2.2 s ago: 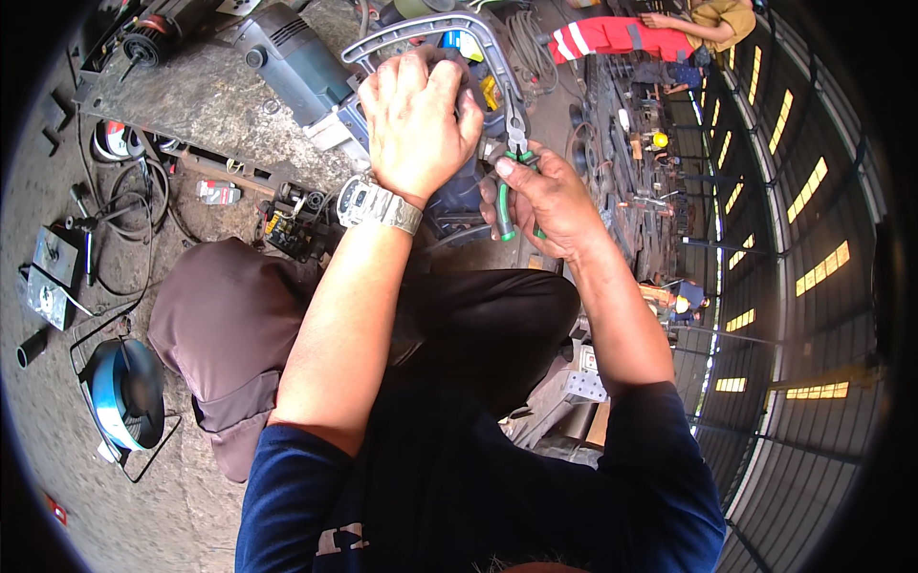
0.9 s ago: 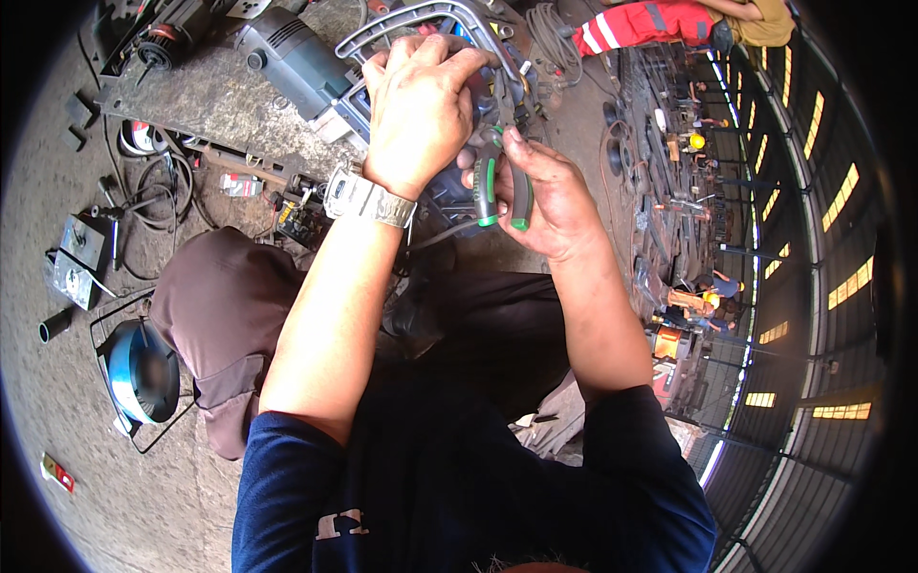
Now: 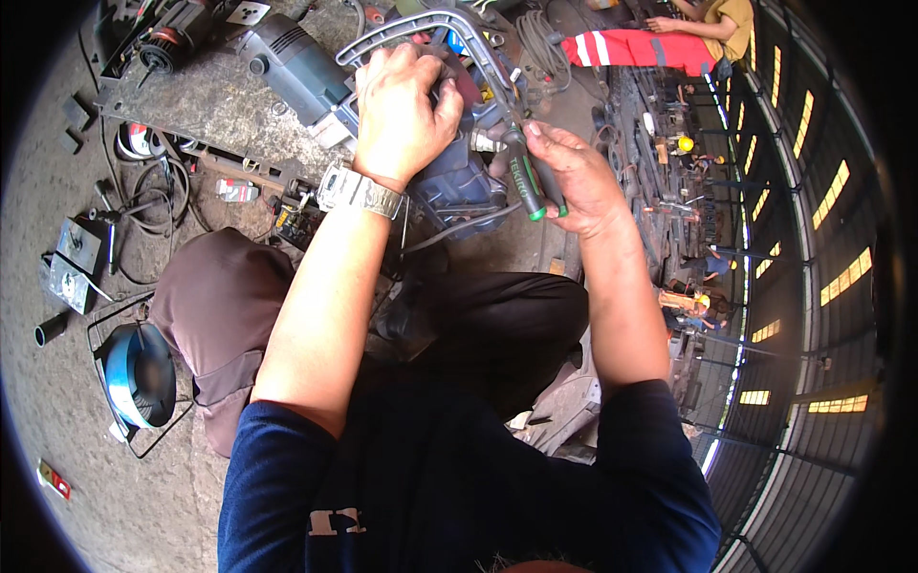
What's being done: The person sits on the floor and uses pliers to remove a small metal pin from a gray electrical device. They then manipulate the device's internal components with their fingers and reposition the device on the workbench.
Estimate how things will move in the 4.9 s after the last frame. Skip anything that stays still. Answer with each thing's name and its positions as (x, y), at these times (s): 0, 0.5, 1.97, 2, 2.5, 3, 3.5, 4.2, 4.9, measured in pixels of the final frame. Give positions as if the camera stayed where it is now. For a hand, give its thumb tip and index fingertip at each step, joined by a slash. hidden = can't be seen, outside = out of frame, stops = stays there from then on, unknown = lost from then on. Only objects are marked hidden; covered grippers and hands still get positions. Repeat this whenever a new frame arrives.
green-handled needle-nose pliers: (516, 138) (487, 122) (512, 145) (513, 146) (517, 126) (523, 122) (523, 116) (521, 131) (529, 131)
left hand: (452, 85)/(443, 75) (445, 88)/(438, 76) (435, 93)/(432, 86) (435, 95)/(432, 87) (436, 86)/(434, 80) (442, 84)/(438, 79) (453, 83)/(446, 71) (462, 85)/(451, 72) (475, 97)/(453, 73)
right hand: (525, 121)/(498, 131) (505, 107)/(492, 119) (520, 135)/(516, 126) (520, 135)/(518, 127) (522, 95)/(533, 113) (526, 89)/(528, 100) (532, 82)/(524, 89) (543, 131)/(530, 125) (538, 127)/(535, 127)

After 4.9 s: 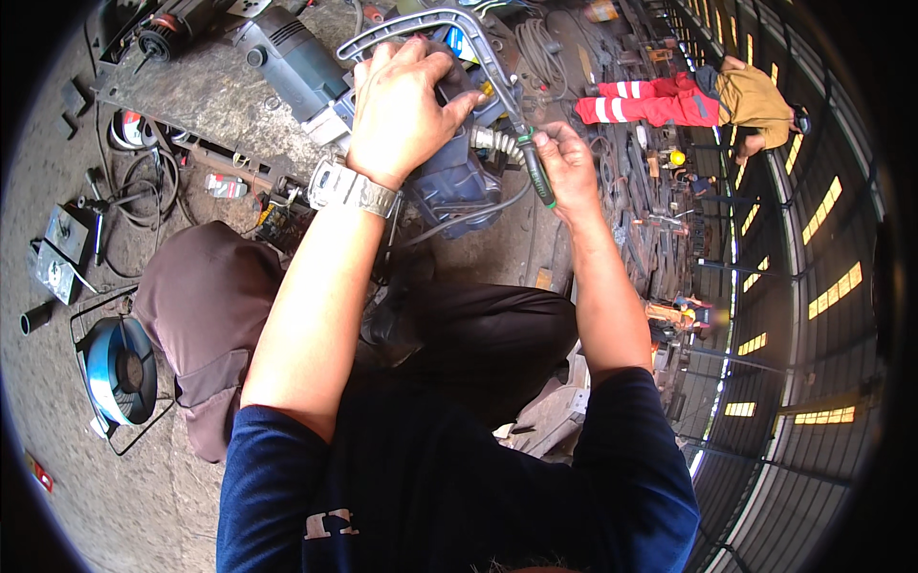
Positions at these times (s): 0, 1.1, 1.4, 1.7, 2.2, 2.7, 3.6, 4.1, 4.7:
green-handled needle-nose pliers: (524, 138) (523, 143) (528, 138) (524, 139) (521, 139) (523, 137) (502, 136) (509, 138) (465, 147)
left hand: (472, 100)/(451, 74) (486, 91)/(449, 74) (482, 89)/(446, 70) (473, 87)/(446, 74) (477, 87)/(440, 72) (481, 85)/(445, 72) (469, 80)/(438, 81) (469, 74)/(440, 71) (473, 71)/(447, 67)
right hand: (533, 133)/(530, 133) (523, 150)/(521, 140) (517, 159)/(543, 126) (515, 157)/(539, 130) (512, 160)/(538, 129) (518, 156)/(538, 127) (494, 153)/(513, 116) (496, 159)/(510, 124) (453, 163)/(461, 120)

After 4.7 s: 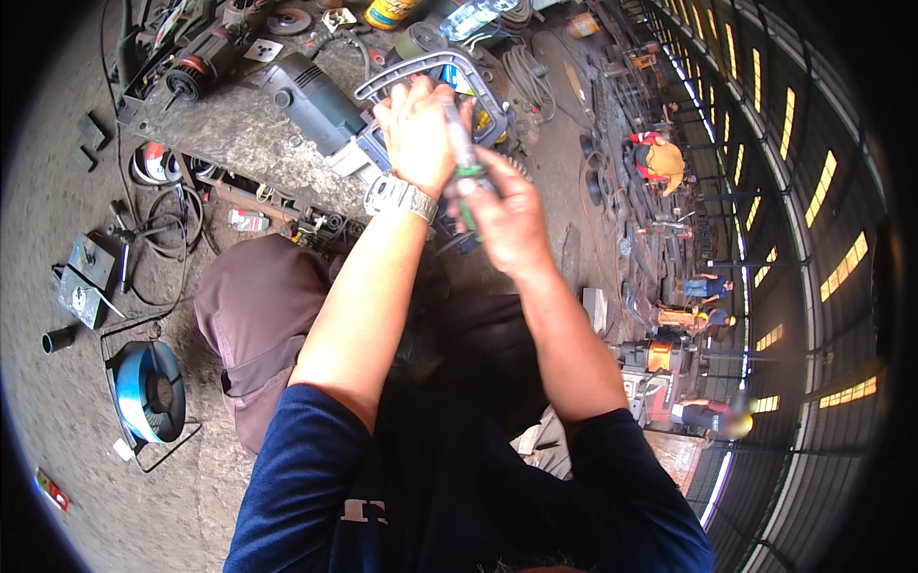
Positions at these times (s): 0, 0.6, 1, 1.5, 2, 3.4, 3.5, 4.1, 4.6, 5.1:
green-handled needle-nose pliers: (468, 168) (531, 155) (517, 157) (496, 162) (482, 137) (522, 161) (523, 161) (535, 157) (543, 159) (528, 140)
left hand: (467, 101)/(445, 100) (473, 104)/(450, 102) (473, 104)/(453, 101) (467, 99)/(451, 101) (464, 104)/(449, 102) (462, 114)/(449, 104) (463, 113)/(451, 104) (460, 113)/(451, 106) (462, 114)/(449, 109) (459, 122)/(464, 108)
right hand: (459, 182)/(462, 145) (538, 174)/(536, 142) (512, 165)/(510, 153) (512, 169)/(490, 164) (505, 134)/(467, 120) (510, 176)/(506, 164) (511, 175)/(510, 163) (533, 172)/(531, 149) (542, 175)/(539, 150) (541, 152)/(527, 127)

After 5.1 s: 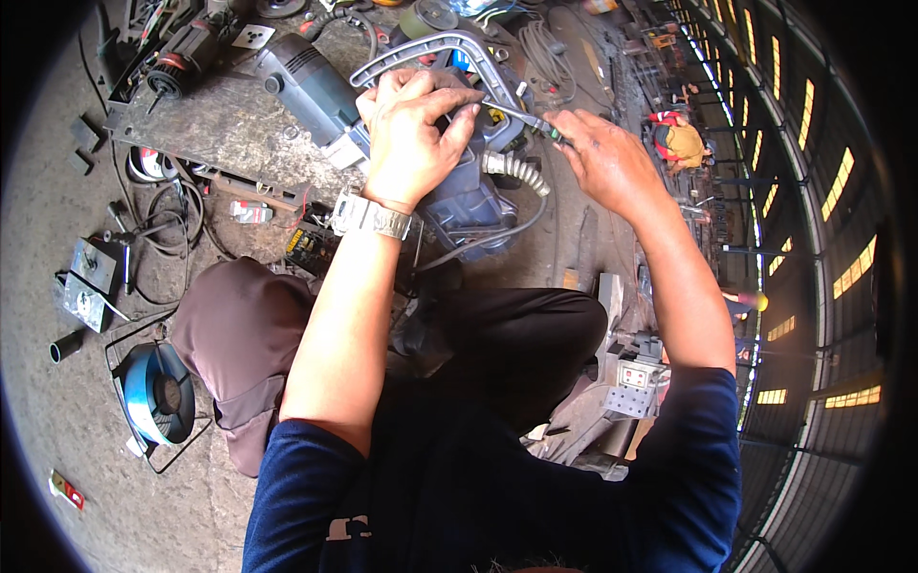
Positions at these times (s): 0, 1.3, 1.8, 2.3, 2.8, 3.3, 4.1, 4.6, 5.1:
green-handled needle-nose pliers: (549, 132) (507, 86) (496, 86) (491, 95) (483, 93) (489, 91) (491, 92) (494, 93) (502, 93)
small dark metal pin: hidden hidden (428, 111) (414, 108) (369, 80) (374, 105) (412, 115) (418, 122) (408, 122)
left hand: (472, 112)/(478, 96) (443, 116)/(441, 104) (430, 122)/(431, 108) (412, 116)/(423, 100) (349, 89)/(387, 67) (352, 115)/(397, 96) (401, 131)/(414, 106) (408, 139)/(412, 127) (398, 140)/(404, 123)
right hand: (564, 146)/(549, 117) (503, 109)/(497, 76) (494, 110)/(476, 80) (485, 112)/(469, 76) (479, 114)/(464, 83) (479, 111)/(471, 79) (479, 111)/(471, 78) (484, 112)/(474, 80) (492, 112)/(475, 81)

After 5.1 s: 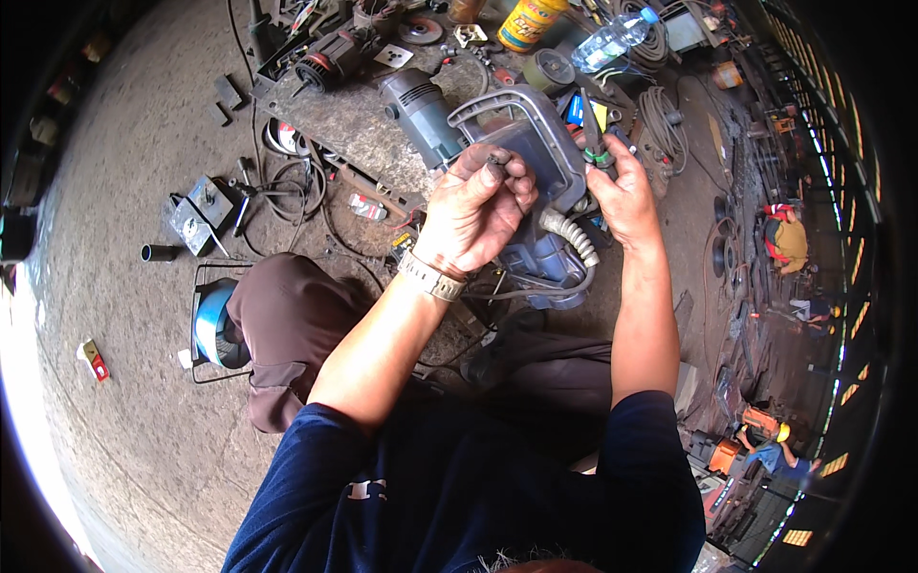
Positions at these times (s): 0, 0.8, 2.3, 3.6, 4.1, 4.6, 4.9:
green-handled needle-nose pliers: (597, 152) (597, 152) (603, 146) (630, 159) (635, 154) (645, 159) (643, 160)
gray power tool housing with loop handle: (512, 180) (512, 181) (514, 179) (526, 184) stops
small dark metal pin: (495, 160) (494, 159) (402, 151) (404, 156) (397, 157) (410, 157) (411, 148)
left hand: (483, 173)/(493, 161) (480, 170)/(495, 155) (406, 154)/(399, 151) (406, 160)/(400, 151) (403, 160)/(394, 149) (416, 161)/(404, 154) (414, 150)/(408, 143)
right hand: (586, 168)/(575, 137) (585, 168)/(575, 139) (592, 162)/(586, 134) (618, 168)/(621, 147) (622, 164)/(626, 142) (631, 168)/(646, 150) (628, 167)/(642, 145)

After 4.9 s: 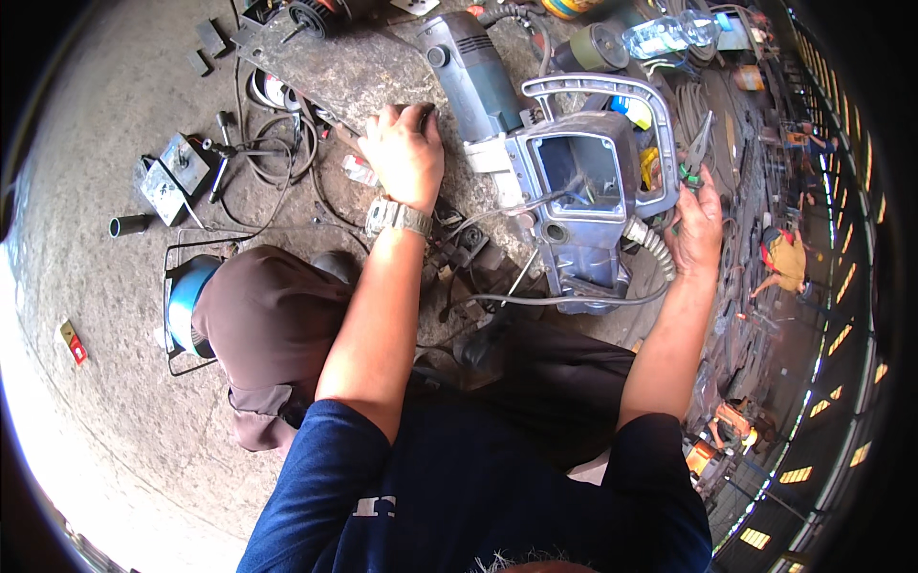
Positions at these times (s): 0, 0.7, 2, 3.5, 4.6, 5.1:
small dark metal pin: (427, 113) (465, 88) (477, 101) (503, 127) stops
left hand: (431, 116)/(424, 107) (441, 106)/(450, 73) (460, 115)/(464, 84) (486, 143)/(491, 108) stops

